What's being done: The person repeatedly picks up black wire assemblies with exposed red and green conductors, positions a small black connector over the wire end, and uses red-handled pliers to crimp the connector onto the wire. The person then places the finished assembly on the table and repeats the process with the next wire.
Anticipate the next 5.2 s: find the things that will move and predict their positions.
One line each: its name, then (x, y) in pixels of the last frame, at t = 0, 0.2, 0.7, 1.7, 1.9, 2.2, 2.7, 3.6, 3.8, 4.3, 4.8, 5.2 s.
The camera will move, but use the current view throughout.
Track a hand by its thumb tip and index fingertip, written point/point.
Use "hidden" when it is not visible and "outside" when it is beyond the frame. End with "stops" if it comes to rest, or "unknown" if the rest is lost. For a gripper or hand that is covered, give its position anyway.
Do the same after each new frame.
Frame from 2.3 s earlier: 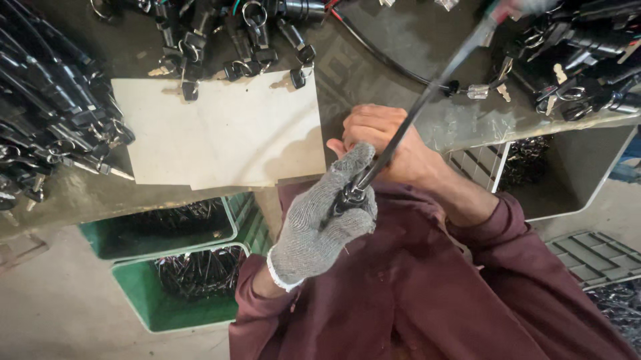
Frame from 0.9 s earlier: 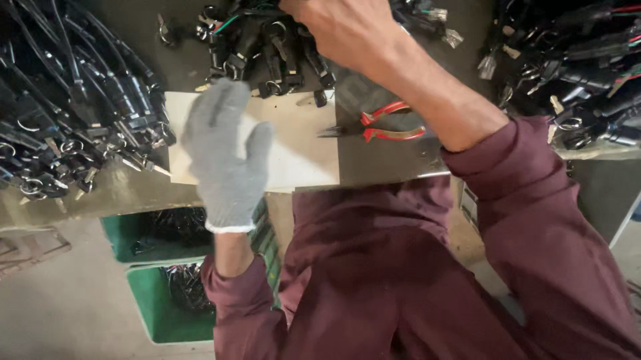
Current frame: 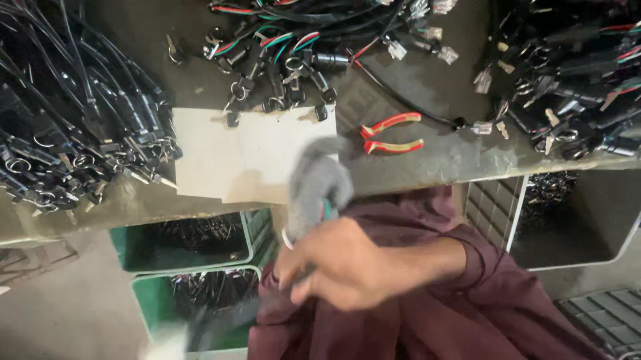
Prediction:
red-handled pliers: (379, 138) (379, 138) (379, 138) (379, 138) (379, 138) (379, 138) (379, 138) (379, 138) (379, 138) (419, 143) (360, 185) (355, 186)
black wired key switch assembly: (301, 275) (319, 227) (376, 227) (300, 182) (300, 187) (291, 196) (282, 170) (292, 146) (277, 122) (346, 140) (370, 136) (301, 144)
left hand: (330, 181)/(338, 164) (301, 193)/(321, 176) (372, 250)/(378, 244) (324, 178)/(321, 166) (330, 189)/(328, 175) (359, 192)/(340, 174) (350, 190)/(337, 167) (344, 178)/(354, 169) (318, 174)/(327, 150) (330, 197)/(345, 179) (331, 204)/(321, 159) (353, 209)/(313, 171)
right hand: (311, 263)/(306, 259) (337, 244)/(334, 220) (394, 260)/(362, 204) (359, 176)/(354, 148) (359, 191)/(343, 167) (364, 187)/(354, 163) (358, 179)/(348, 173) (353, 188)/(348, 166) (338, 208)/(345, 149) (395, 162)/(381, 146) (353, 176)/(364, 157) (352, 195)/(354, 168)

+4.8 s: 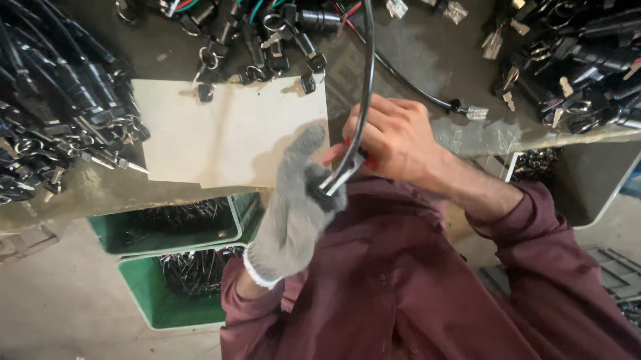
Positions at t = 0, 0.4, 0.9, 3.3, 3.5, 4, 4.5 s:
red-handled pliers: (353, 164) (347, 164) (359, 163) (373, 110) stops
black wired key switch assembly: (365, 110) (285, 119) (343, 111) hidden hidden hidden hidden
black wired key switch assembly: hidden hidden hidden hidden (328, 125) (345, 111) (319, 190)
left hand: (321, 189)/(309, 136) (346, 190)/(300, 151) (351, 186)/(311, 145) (263, 120)/(225, 82) (301, 139)/(289, 126) (287, 173)/(289, 162) (252, 185)/(263, 177)
right hand: (345, 154)/(356, 132) (343, 174)/(346, 145) (357, 170)/(359, 142) (342, 35)/(332, 34) (360, 89)/(352, 76) (358, 144)/(339, 166) (306, 198)/(322, 183)

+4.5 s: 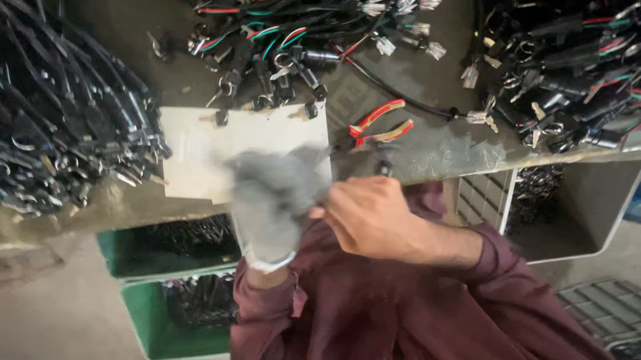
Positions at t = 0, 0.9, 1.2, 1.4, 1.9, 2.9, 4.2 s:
red-handled pliers: (369, 130) (369, 130) (369, 130) (369, 130) (369, 130) (369, 130) (351, 183)
black wired key switch assembly: (320, 205) (288, 130) (277, 178) (285, 186) (271, 187) (266, 211) (344, 137)
left hand: (260, 201)/(270, 194) (299, 183)/(316, 158) (308, 169)/(307, 159) (320, 183)/(306, 162) (333, 186)/(324, 166) (345, 200)/(345, 185) (308, 206)/(310, 157)
right hand: (309, 210)/(323, 197) (378, 120)/(369, 70) (344, 173)/(342, 151) (354, 178)/(342, 159) (343, 182)/(338, 159) (347, 206)/(340, 194) (347, 180)/(355, 162)

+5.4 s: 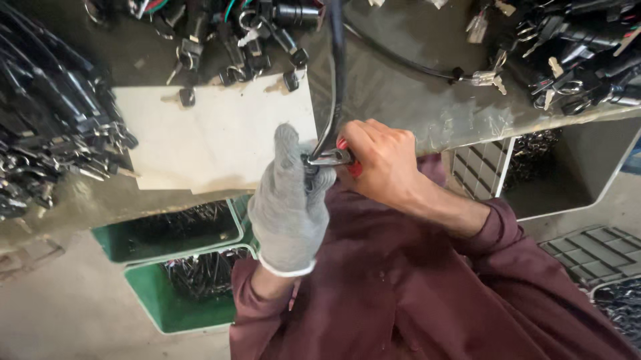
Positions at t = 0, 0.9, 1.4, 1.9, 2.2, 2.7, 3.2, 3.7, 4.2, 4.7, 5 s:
red-handled pliers: (343, 157) (342, 158) (350, 94) stops
black wired key switch assembly: (337, 100) (359, 99) hidden hidden hidden hidden hidden hidden hidden hidden hidden
black wired key switch assembly: (298, 14) (298, 14) (322, 76) (345, 136) (273, 294) (276, 185) (412, 193) (264, 164) (257, 183) (259, 132) (259, 153)
left hand: (323, 170)/(287, 134) (320, 183)/(291, 143) (229, 137)/(154, 110) (311, 192)/(309, 178) (300, 159)/(304, 147) (311, 215)/(315, 181) (386, 219)/(385, 195) (298, 148)/(298, 131) (337, 169)/(321, 145) (325, 163)/(312, 143) (329, 181)/(333, 157)

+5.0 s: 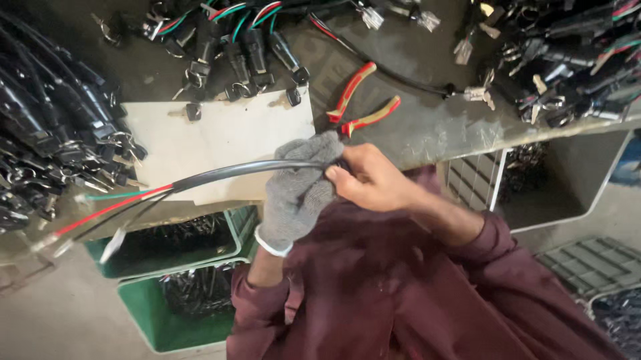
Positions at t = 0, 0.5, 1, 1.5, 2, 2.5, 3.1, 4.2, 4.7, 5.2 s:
red-handled pliers: (353, 112) (353, 112) (351, 118) (345, 176) (337, 171) (351, 167) (348, 184) (355, 114) stops
black wired key switch assembly: (260, 165) (258, 114) (273, 108) (366, 117) (338, 123) (357, 110) (395, 138) hidden (90, 134) (90, 134)
black wired key switch assembly: hidden hidden hidden hidden hidden hidden hidden hidden (355, 134) (298, 214)
left hand: (329, 191)/(332, 169) (324, 168)/(333, 151) (291, 176)/(301, 159) (310, 194)/(297, 146) (335, 201)/(287, 161) (325, 186)/(294, 160) (334, 232)/(323, 182) (275, 127)/(228, 83) (315, 206)/(325, 196) (244, 182)/(251, 164)
right hand: (334, 181)/(332, 182) (339, 159)/(337, 133) (354, 142)/(361, 103) (327, 176)/(352, 157) (339, 182)/(340, 154) (355, 176)/(361, 155) (332, 185)/(341, 162) (349, 7)/(347, 5) (362, 134)/(342, 111) (307, 231)/(306, 209)

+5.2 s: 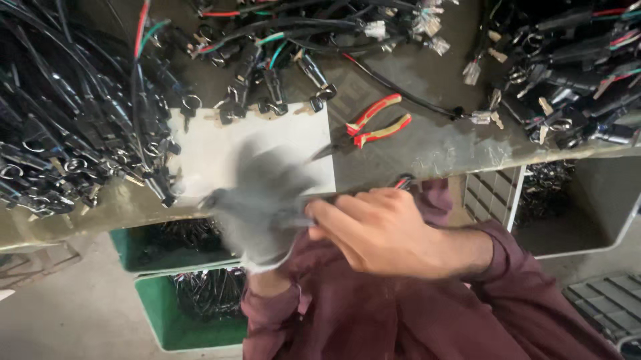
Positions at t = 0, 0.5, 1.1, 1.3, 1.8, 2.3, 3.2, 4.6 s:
red-handled pliers: (365, 129) (365, 129) (365, 129) (365, 129) (365, 129) (365, 129) (365, 129) (349, 172)
black wired key switch assembly: (311, 215) (405, 217) (272, 136) (274, 181) (268, 200) (269, 189) (263, 115) (340, 136)
left hand: (264, 182)/(272, 167) (395, 246)/(401, 234) (299, 176)/(311, 158) (316, 171)/(313, 157) (350, 198)/(330, 182) (354, 204)/(352, 167) (306, 174)/(310, 151) (345, 210)/(314, 160)
right hand: (317, 231)/(318, 211) (446, 232)/(384, 226) (332, 182)/(322, 134) (349, 182)/(348, 154) (352, 194)/(344, 167) (357, 194)/(340, 183) (331, 202)/(335, 150) (352, 183)/(352, 155)

